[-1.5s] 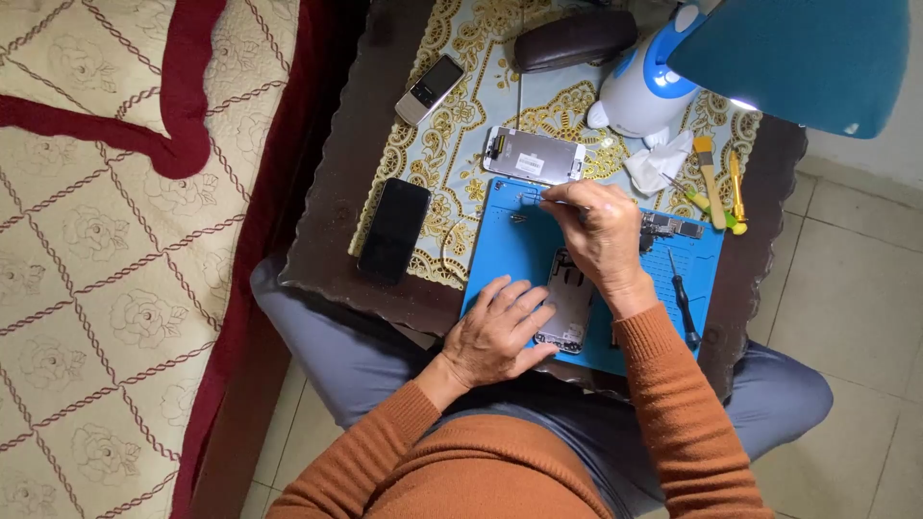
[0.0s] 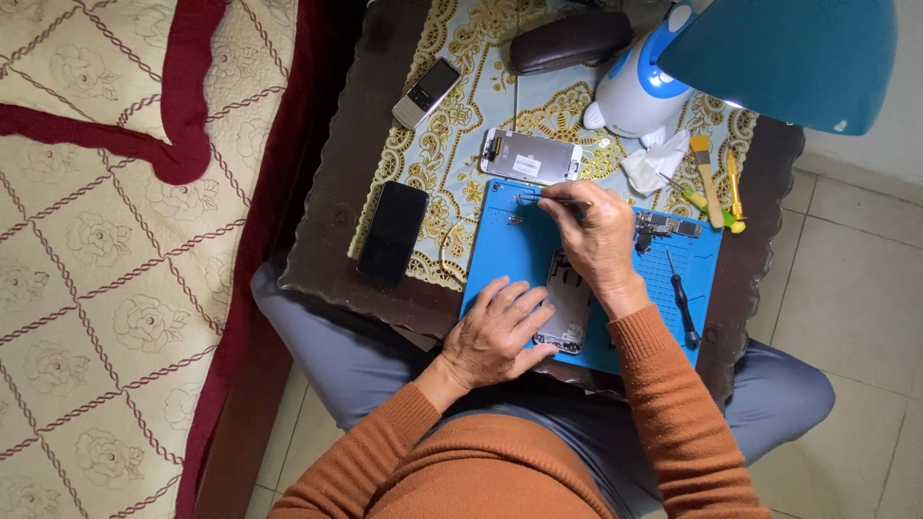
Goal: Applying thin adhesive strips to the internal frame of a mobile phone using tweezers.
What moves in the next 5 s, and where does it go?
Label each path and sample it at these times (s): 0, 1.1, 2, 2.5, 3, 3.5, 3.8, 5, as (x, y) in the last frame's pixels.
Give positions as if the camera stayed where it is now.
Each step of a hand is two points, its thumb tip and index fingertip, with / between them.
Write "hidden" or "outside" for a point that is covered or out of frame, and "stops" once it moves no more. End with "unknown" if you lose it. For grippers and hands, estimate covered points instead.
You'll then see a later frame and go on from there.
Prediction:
metal tweezers: (560, 200) (554, 200) (564, 193) (563, 186) (577, 188) (660, 332) (660, 329) (652, 316)
right hand: (541, 194)/(541, 191) (538, 196)/(538, 194) (547, 192)/(548, 188) (545, 188)/(545, 184) (556, 186)/(560, 178) (656, 326)/(650, 307) (654, 333)/(648, 313) (639, 329)/(634, 313)

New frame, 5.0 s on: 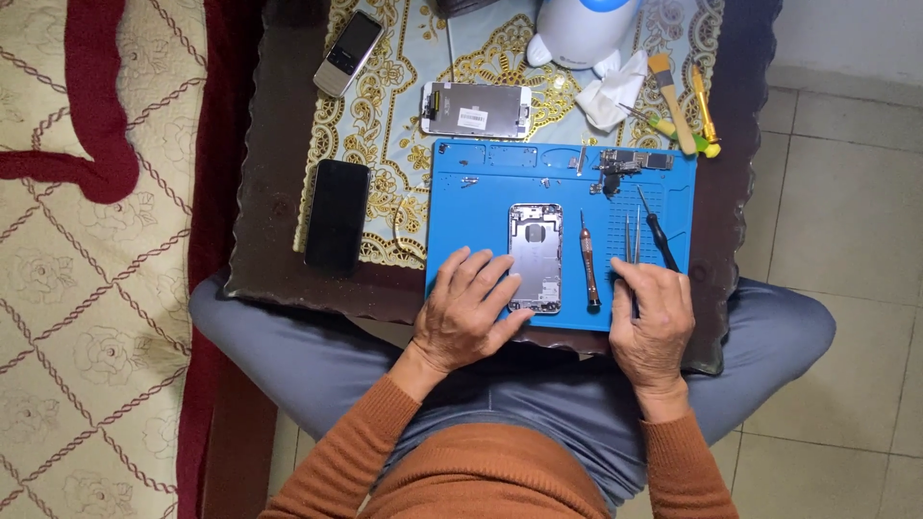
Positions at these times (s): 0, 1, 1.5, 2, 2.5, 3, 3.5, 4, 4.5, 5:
metal tweezers: (632, 261) (631, 260) (629, 264) (630, 261) (629, 261) (627, 265) (631, 279) (650, 267) (603, 280) (604, 274)
right hand: (621, 278)/(612, 261) (623, 279)/(612, 263) (620, 279)/(611, 263) (623, 279)/(611, 265) (624, 279)/(612, 264) (619, 279)/(611, 262) (622, 278)/(619, 261) (627, 251)/(626, 234) (584, 269)/(579, 255) (585, 260)/(583, 249)

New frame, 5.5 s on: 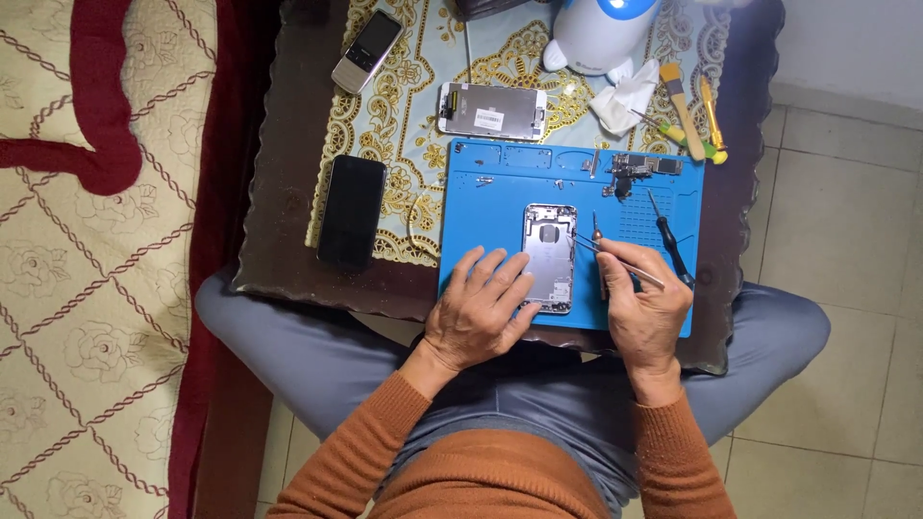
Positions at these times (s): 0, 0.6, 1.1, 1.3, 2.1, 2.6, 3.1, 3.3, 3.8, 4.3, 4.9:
silver phone housing frame: (548, 258) (549, 262) (549, 262) (548, 262) (543, 265) (540, 263) (535, 267) stops
metal tweezers: (620, 261) (619, 265) (617, 266) (616, 265) (656, 285) (647, 299) (647, 298) (647, 297) (649, 297) (563, 277) (555, 274)
left hand: (538, 304)/(531, 276) (542, 311)/(534, 279) (543, 311)/(535, 279) (543, 310)/(535, 279) (546, 319)/(539, 286) (546, 313)/(539, 290) (576, 305)/(567, 287) (582, 305)/(575, 285) (543, 301)/(536, 271) (517, 295)/(496, 238) (514, 293)/(495, 238)
right hand: (602, 250)/(601, 241) (599, 255)/(601, 244) (596, 254)/(599, 243) (596, 254)/(597, 243) (641, 274)/(643, 262) (636, 291)/(637, 275) (637, 289)/(636, 274) (636, 288)/(635, 273) (640, 289)/(641, 269) (556, 279)/(553, 265) (550, 272)/(542, 261)

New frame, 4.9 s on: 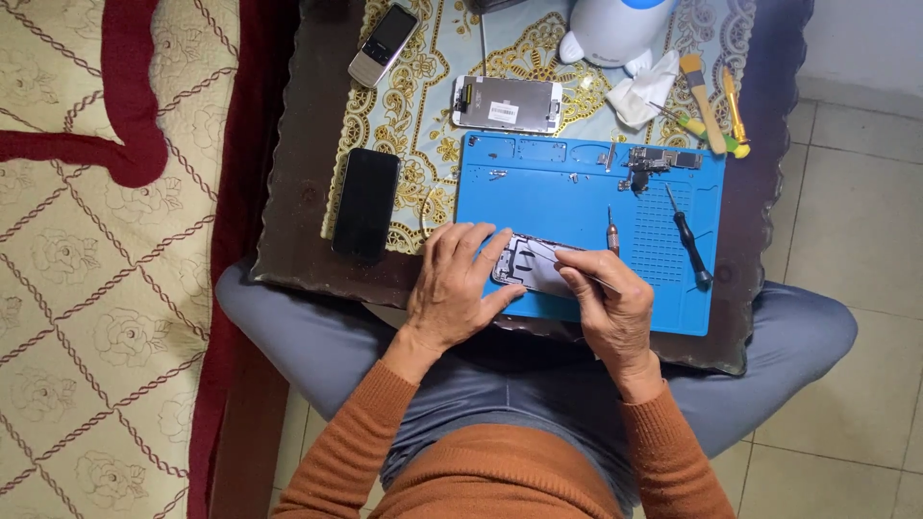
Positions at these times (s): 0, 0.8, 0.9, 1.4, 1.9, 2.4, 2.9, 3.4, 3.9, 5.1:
metal tweezers: (568, 267) (609, 271) (597, 272) (569, 262) (652, 288) (596, 264) (596, 266) (590, 259) (581, 254) (675, 282)
left hand: (527, 286)/(509, 231) (527, 286)/(509, 229) (526, 287)/(508, 230) (527, 286)/(507, 229) (513, 263)/(520, 226) (537, 295)/(533, 269) (536, 293)/(532, 267) (535, 292)/(533, 266) (534, 291)/(532, 267) (506, 270)/(507, 249)
right hand: (563, 265)/(556, 253) (603, 267)/(596, 253) (593, 268)/(585, 254) (566, 261)/(556, 248) (635, 281)/(631, 270) (593, 262)/(585, 245) (592, 261)/(585, 244) (583, 253)/(575, 236) (575, 251)/(568, 234) (669, 284)/(666, 268)

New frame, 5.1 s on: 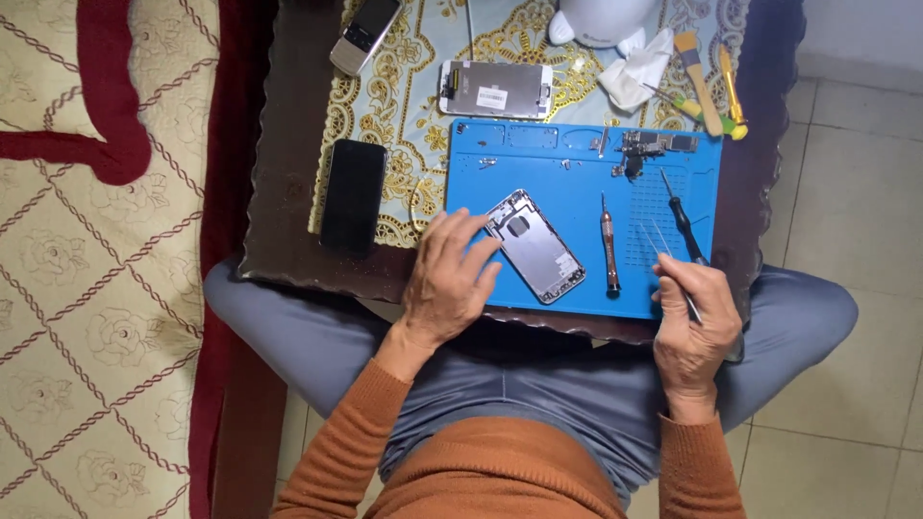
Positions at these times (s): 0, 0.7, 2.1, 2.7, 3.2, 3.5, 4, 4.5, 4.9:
metal tweezers: (671, 270) (659, 267) (660, 269) (659, 268) (659, 268) (662, 270) (632, 281) (603, 272) (602, 275)
left hand: (498, 261)/(498, 240) (499, 258)/(492, 223) (481, 259)/(485, 235) (496, 253)/(488, 240) (474, 215)/(466, 230) (506, 262)/(506, 253) (541, 305)/(523, 283) stops
right hand: (664, 271)/(662, 255) (657, 273)/(654, 255) (655, 274)/(659, 242) (651, 273)/(657, 240) (652, 273)/(656, 241) (655, 273)/(659, 243) (623, 273)/(617, 249) (598, 264)/(589, 248) (595, 269)/(588, 255)

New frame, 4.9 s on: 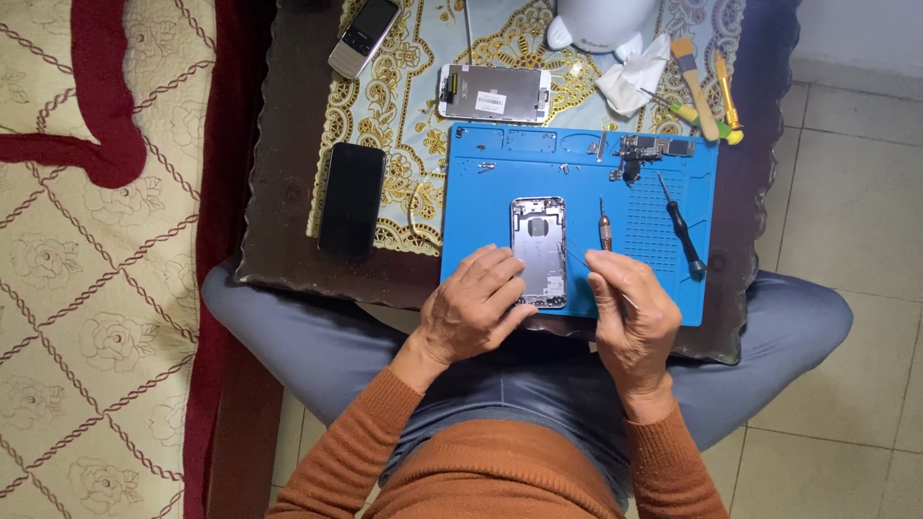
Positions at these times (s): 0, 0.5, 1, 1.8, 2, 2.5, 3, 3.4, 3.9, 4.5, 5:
metal tweezers: (600, 278) (601, 277) (595, 272) (578, 265) (569, 253) (564, 251) (562, 244) (561, 242) (563, 242) (573, 249) (564, 244)
right hand: (593, 272)/(586, 258) (594, 270)/(585, 256) (586, 270)/(579, 256) (571, 262)/(564, 248) (559, 251)/(551, 235) (553, 248)/(545, 235) (553, 243)/(545, 228) (552, 240)/(546, 226) (556, 239)/(549, 226) (565, 245)/(559, 231) (556, 252)/(550, 234)

